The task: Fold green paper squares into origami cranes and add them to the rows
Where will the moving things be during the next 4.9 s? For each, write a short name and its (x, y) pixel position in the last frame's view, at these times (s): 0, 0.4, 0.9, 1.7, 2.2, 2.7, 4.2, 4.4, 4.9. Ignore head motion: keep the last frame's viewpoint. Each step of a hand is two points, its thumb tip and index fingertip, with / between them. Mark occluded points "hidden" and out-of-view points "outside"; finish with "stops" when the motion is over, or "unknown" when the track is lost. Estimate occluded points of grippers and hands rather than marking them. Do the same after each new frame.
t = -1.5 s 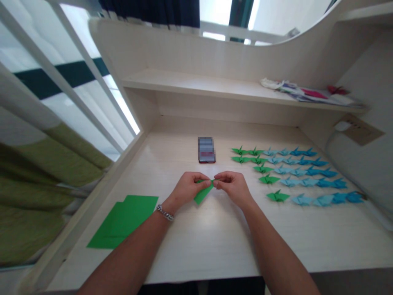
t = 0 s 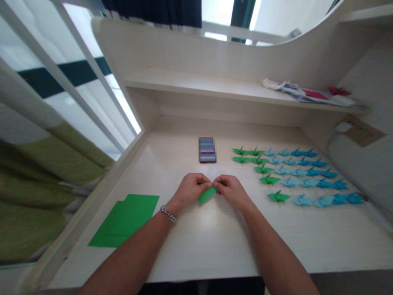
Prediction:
folded green origami paper: (207, 194) (208, 187) (209, 193) (206, 187) (212, 189) (215, 176) (210, 192) stops
left hand: (212, 184)/(212, 186) (206, 174)/(205, 178) (211, 184)/(211, 187) (207, 178)/(207, 182) (204, 182)/(205, 185) (211, 179)/(211, 177) (211, 185)/(213, 183) (211, 184)/(211, 181) (212, 182)/(210, 179)
right hand: (214, 184)/(213, 188) (218, 180)/(218, 184) (216, 186)/(213, 189) (219, 182)/(218, 184) (225, 182)/(227, 185) (214, 185)/(215, 189) (216, 183)/(213, 182) (214, 185)/(212, 183) (213, 185)/(211, 183)

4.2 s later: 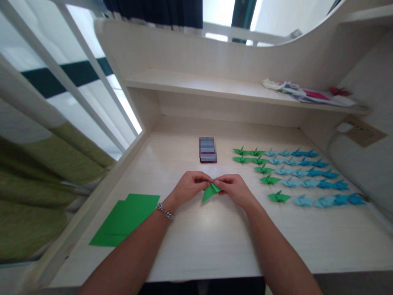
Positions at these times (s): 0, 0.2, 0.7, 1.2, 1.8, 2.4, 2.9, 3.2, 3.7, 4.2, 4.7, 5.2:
folded green origami paper: (210, 192) (210, 192) (208, 191) (207, 191) (206, 186) (206, 184) (206, 184) (207, 184) (207, 186) (206, 189) (209, 186) (211, 191)
left hand: (211, 185)/(213, 183) (211, 184)/(211, 181) (212, 182)/(210, 179) (211, 183)/(209, 179) (211, 184)/(210, 179) (212, 182)/(210, 179) (213, 183)/(211, 181) (211, 183)/(210, 181) (213, 185)/(211, 181) (212, 182)/(209, 178) (210, 176)/(210, 177) (211, 183)/(211, 185)

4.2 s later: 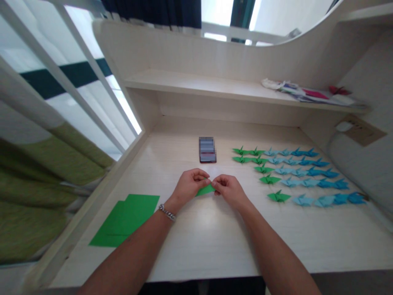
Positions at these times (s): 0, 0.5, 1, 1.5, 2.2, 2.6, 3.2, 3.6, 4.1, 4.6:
folded green origami paper: (206, 189) (208, 186) (211, 191) (205, 182) (208, 195) (215, 189) (213, 179) stops
left hand: (211, 182)/(209, 178) (210, 176)/(209, 177) (211, 182)/(211, 184) (204, 174)/(203, 177) (210, 185)/(211, 187) (206, 184)/(210, 184) (209, 175)/(208, 174) (216, 188)/(212, 174) (216, 188)/(214, 173) (214, 188)/(217, 174)
right hand: (212, 184)/(212, 188) (215, 181)/(216, 185) (213, 185)/(212, 187) (219, 186)/(217, 187) (215, 183)/(216, 186) (223, 178)/(224, 183) (224, 170)/(222, 174) (216, 177)/(214, 180) (214, 179)/(211, 180) (213, 181)/(212, 178)

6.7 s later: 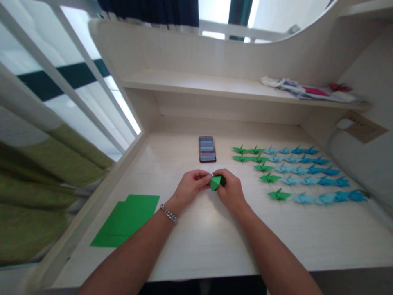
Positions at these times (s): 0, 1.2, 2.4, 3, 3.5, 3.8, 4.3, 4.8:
folded green origami paper: (216, 182) (211, 175) (211, 183) (210, 181) (212, 182) (213, 181) (215, 180) (211, 173)
left hand: (212, 177)/(212, 177) (209, 178)/(206, 171) (215, 188)/(212, 185) (216, 183)/(210, 184) (217, 184)/(212, 184) (212, 175)/(211, 182) (218, 185)/(211, 185) (215, 180)/(210, 179)
right hand: (218, 183)/(213, 176) (215, 177)/(219, 170) (218, 179)/(217, 178) (214, 179)/(215, 176) (216, 176)/(216, 178) (218, 175)/(217, 176) (220, 173)/(220, 176) (212, 181)/(214, 176)

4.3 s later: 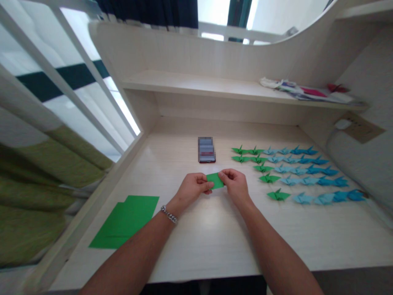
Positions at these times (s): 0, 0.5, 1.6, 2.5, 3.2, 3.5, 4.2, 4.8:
folded green origami paper: (215, 180) (211, 173) (212, 172) (217, 183) (217, 180) (217, 177) (212, 185) (211, 189)
left hand: (218, 185)/(211, 186) (214, 181)/(210, 180) (215, 184)/(211, 179) (217, 193)/(213, 190) (214, 178)/(214, 184) (212, 176)/(213, 181) (213, 181)/(209, 180) (211, 185)/(210, 182)
right hand: (220, 174)/(219, 176) (211, 182)/(213, 176) (217, 175)/(219, 171) (217, 177)/(218, 180) (220, 172)/(219, 178) (216, 180)/(218, 181) (215, 181)/(215, 181) (214, 185)/(211, 181)

